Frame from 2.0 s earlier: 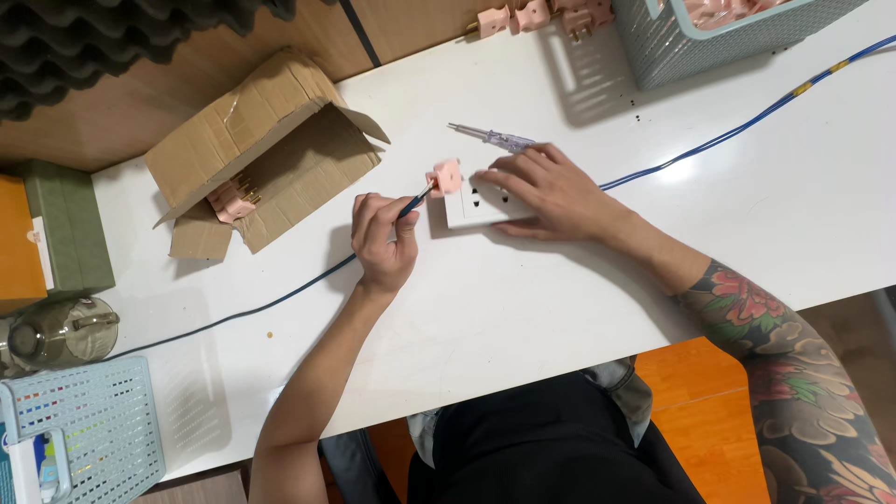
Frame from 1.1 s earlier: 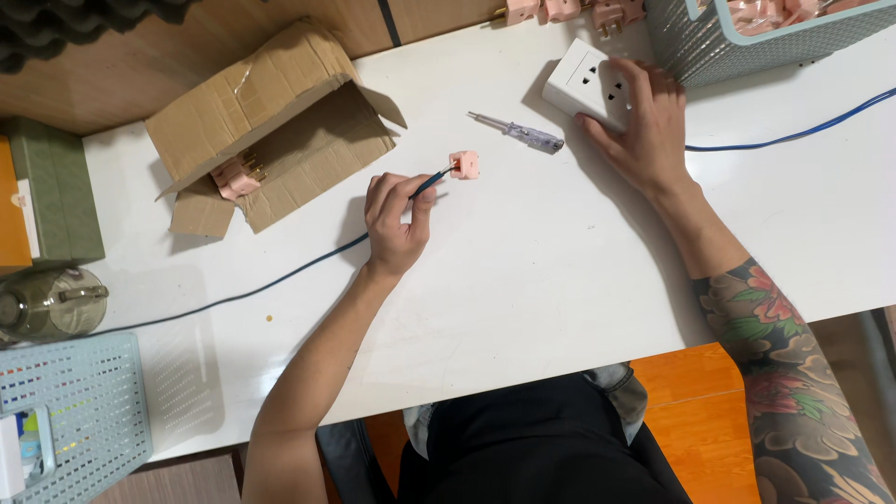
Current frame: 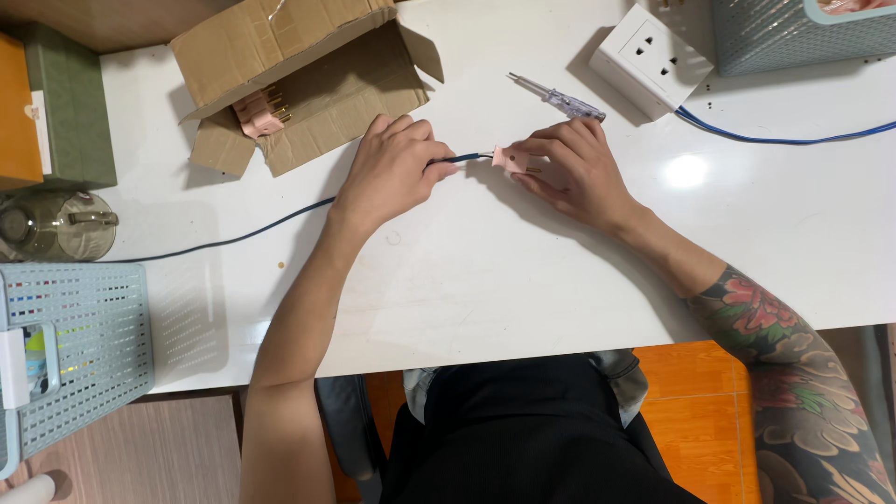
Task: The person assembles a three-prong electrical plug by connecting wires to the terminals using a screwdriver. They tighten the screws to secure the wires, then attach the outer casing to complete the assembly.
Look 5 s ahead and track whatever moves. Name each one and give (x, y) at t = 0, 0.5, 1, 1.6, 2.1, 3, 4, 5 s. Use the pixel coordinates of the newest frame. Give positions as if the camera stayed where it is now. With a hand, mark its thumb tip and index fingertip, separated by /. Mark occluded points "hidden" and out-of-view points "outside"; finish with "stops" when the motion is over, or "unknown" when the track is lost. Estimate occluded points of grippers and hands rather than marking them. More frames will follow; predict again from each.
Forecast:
clear tester screwdriver: (559, 99) (559, 99) (559, 99) (559, 99) (559, 96) (537, 131) (507, 152) (504, 153)
pink plug body with brass pins: (512, 161) (506, 170) (507, 177) (491, 173) (491, 163) (494, 168) (487, 162) (487, 164)
dark blue cable: (287, 217) (293, 223) (290, 236) (268, 230) (280, 218) (300, 211) (297, 203) (286, 208)
left hand: (446, 167)/(446, 163) (502, 177)/(509, 152) (511, 185)/(505, 164) (493, 184)/(475, 174) (490, 171)/(474, 165) (509, 185)/(477, 158) (503, 166)/(479, 157) (504, 170)/(481, 157)
right hand: (513, 171)/(513, 144) (514, 180)/(520, 149) (514, 164)/(517, 159) (564, 116)/(569, 89) (574, 106)/(584, 93) (546, 124)/(567, 106) (511, 163)/(522, 144) (520, 152)/(516, 144)

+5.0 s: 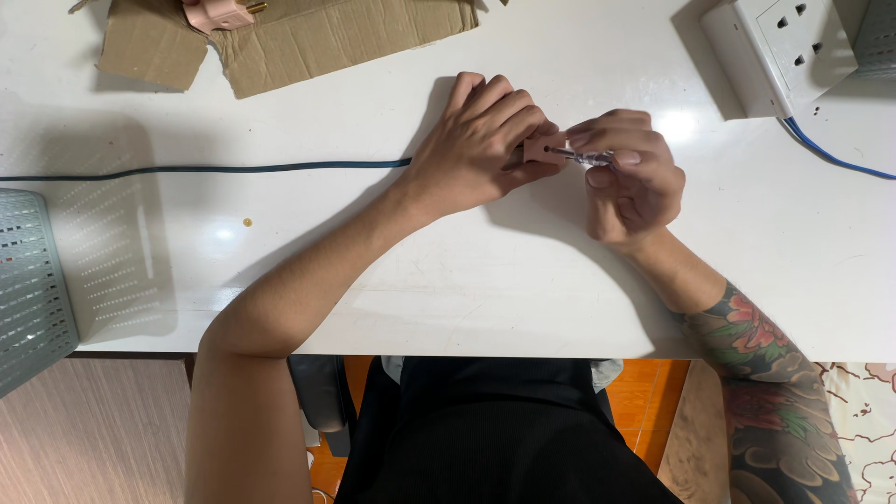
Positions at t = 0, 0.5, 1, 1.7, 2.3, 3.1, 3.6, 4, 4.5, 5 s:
clear tester screwdriver: (588, 157) (590, 153) (592, 150) (584, 159) (586, 146) (599, 137) (680, 102) (694, 92) (628, 98) (572, 186)
pink plug body with brass pins: (546, 150) (547, 149) (547, 150) (546, 150) (547, 150) (548, 148) (542, 127) (544, 109) (555, 111) (527, 73)
left hand: (569, 167)/(538, 135) (570, 158)/(538, 141) (570, 157)/(540, 140) (564, 166)/(541, 141) (567, 164)/(539, 141) (568, 162)/(543, 131) (555, 147)/(550, 106) (516, 113)/(563, 82) (529, 109)/(562, 103) (518, 89)/(521, 53)
right hand: (609, 159)/(620, 161) (613, 178)/(610, 145) (631, 158)/(622, 132) (607, 175)/(598, 151) (623, 151)/(607, 122) (619, 137)/(617, 125) (714, 112)/(739, 67) (727, 100)/(760, 92) (660, 119)/(660, 95) (607, 195)/(595, 173)

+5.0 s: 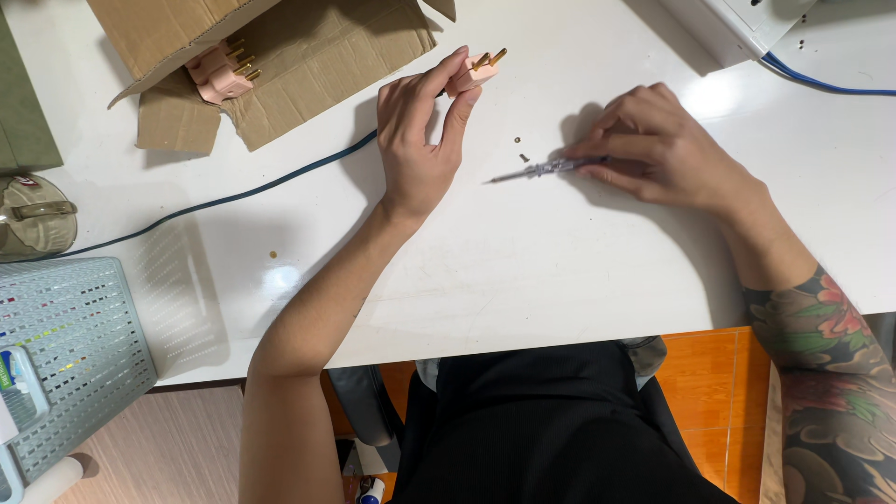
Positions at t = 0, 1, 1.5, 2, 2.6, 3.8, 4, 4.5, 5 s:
clear tester screwdriver: (549, 168) (562, 124) (558, 86) (615, 45) (632, 75) (672, 57) (672, 56) (661, 87) (651, 99)
pink plug body with brass pins: (473, 73) (474, 73) (471, 73) (489, 108) (500, 133) (512, 135) (520, 143) (526, 160) (515, 163)
dark blue cable: (252, 192) (253, 193) (259, 190) (265, 190) (260, 191) (261, 195) (262, 197) (266, 204) (266, 206)
pink plug cover: hidden hidden hidden hidden (489, 124) (594, 64) stops
small screw: (524, 157) (515, 126) (512, 83) stops
small metal nut: (517, 140) (511, 131) (503, 86) hidden hidden (501, 79) stops
left hand: (471, 89)/(461, 57) (471, 89)/(462, 55) (470, 89)/(456, 54) (503, 119)/(493, 89) (516, 146)/(508, 90) (501, 133)/(525, 115) (521, 150)/(532, 118) (527, 167)/(545, 111) (506, 193)/(532, 95)
right hand: (586, 170)/(569, 151) (604, 118)/(591, 101) (596, 85)/(586, 64) (648, 61)/(651, 44) (658, 70)/(663, 54) (698, 58)/(699, 48) (694, 59)/(695, 48) (681, 93)/(686, 78) (669, 106)/(674, 87)

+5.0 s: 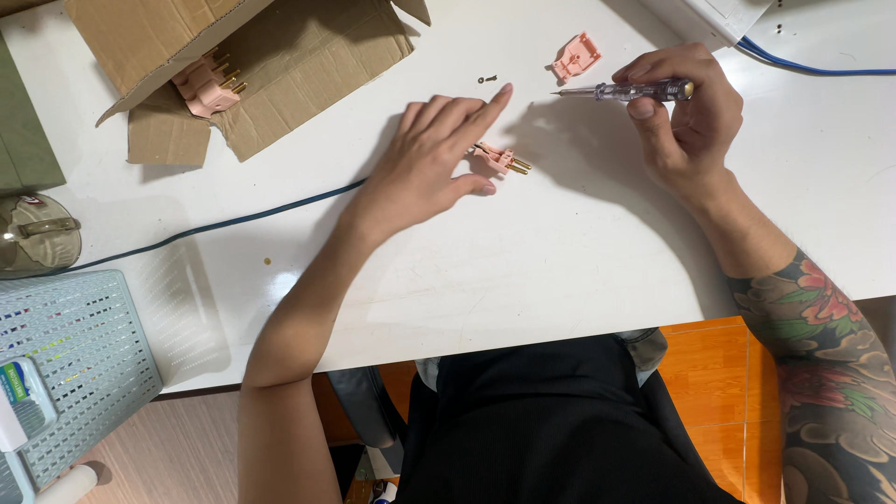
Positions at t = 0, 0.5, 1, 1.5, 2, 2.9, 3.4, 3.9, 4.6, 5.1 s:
clear tester screwdriver: (624, 91) (624, 93) (593, 130) (583, 130) (541, 140) (549, 127) (549, 134) (624, 89) (680, 39) (647, 76)
pink plug body with brass pins: (497, 161) (507, 159) (515, 150) (514, 147) (511, 146) (511, 145) (512, 144) (518, 152) stops
dark blue cable: (255, 214) (261, 230) (264, 246) (270, 250) (272, 250) (272, 250) (270, 253) (263, 260) stops
small pink cord clamp: hidden hidden hidden hidden hidden hidden hidden (509, 122) (532, 66) (532, 69)
left hand: (492, 191)/(508, 93) (498, 165)/(512, 129) (524, 158)/(514, 142) (524, 152)/(513, 132) (523, 154)/(501, 147) (522, 151)/(513, 138) (523, 155)/(514, 134) (515, 137)/(507, 115) (540, 80)/(538, 63) (535, 169)/(540, 137)
right hand: (642, 97)/(647, 78) (639, 98)/(646, 80) (611, 132)/(615, 111) (600, 132)/(602, 112) (546, 151)/(541, 120) (577, 138)/(571, 100) (577, 143)/(566, 108) (673, 84)/(692, 49) (738, 9)/outside (663, 51)/outside

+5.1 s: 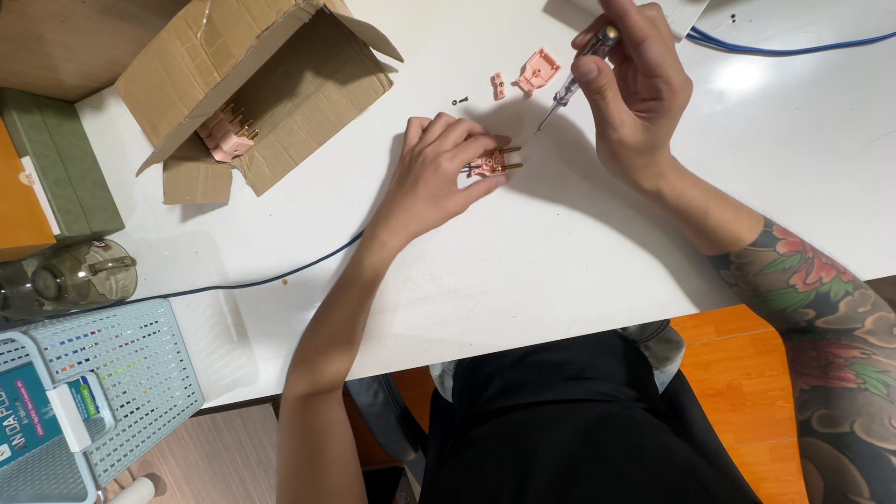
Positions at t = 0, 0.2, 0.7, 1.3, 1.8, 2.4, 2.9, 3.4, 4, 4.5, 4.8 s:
clear tester screwdriver: (575, 81) (564, 81) (584, 36) (558, 84) (532, 122) (514, 130) (508, 132) (507, 129) stops
dark blue cable: (273, 279) (276, 274) (273, 272) (280, 268) stops
pink plug cover: (538, 70) (538, 70) (531, 71) (513, 65) stops
left hand: (504, 177)/(505, 147) (509, 164)/(507, 136) (499, 165)/(506, 129) (504, 161)/(493, 138) (508, 164)/(488, 148) (510, 159)/(492, 144) (508, 160)/(486, 148) (510, 163)/(485, 153) (510, 160)/(477, 149) stops
right hand: (586, 58)/outside (577, 53)/(589, 19) (608, 13)/outside (586, 81)/(603, 58) (544, 120)/(556, 99) (530, 130)/(523, 110) (514, 134)/(514, 110) (526, 136)/(517, 104) (527, 126)/(518, 107) (535, 115)/(526, 93) (536, 122)/(514, 97)

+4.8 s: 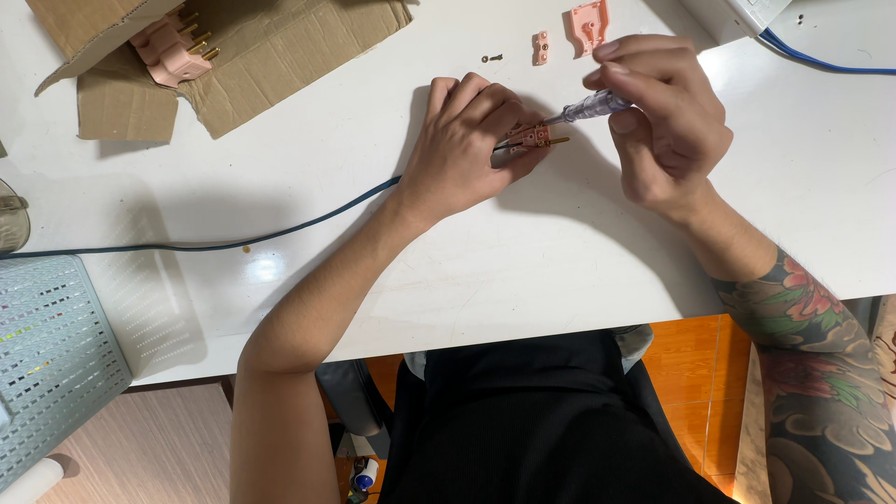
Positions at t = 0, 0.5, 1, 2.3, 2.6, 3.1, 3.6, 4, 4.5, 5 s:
clear tester screwdriver: (582, 109) (583, 106) (582, 109) (592, 119) (590, 118) (577, 129) stops
left hand: (550, 142)/(517, 125) (551, 142)/(517, 128) (550, 144)/(515, 127) (551, 144)/(527, 121) (550, 142)/(526, 122) (549, 141)/(527, 121) (551, 139)/(533, 123) stops
right hand: (629, 112)/(607, 75) (629, 114)/(611, 73) (624, 118)/(604, 86) (601, 117)/(621, 84) (593, 120)/(615, 90) (594, 129)/(595, 106) (602, 137)/(580, 109) (593, 143)/(579, 121) (595, 146)/(580, 109) (598, 149)/(582, 111)

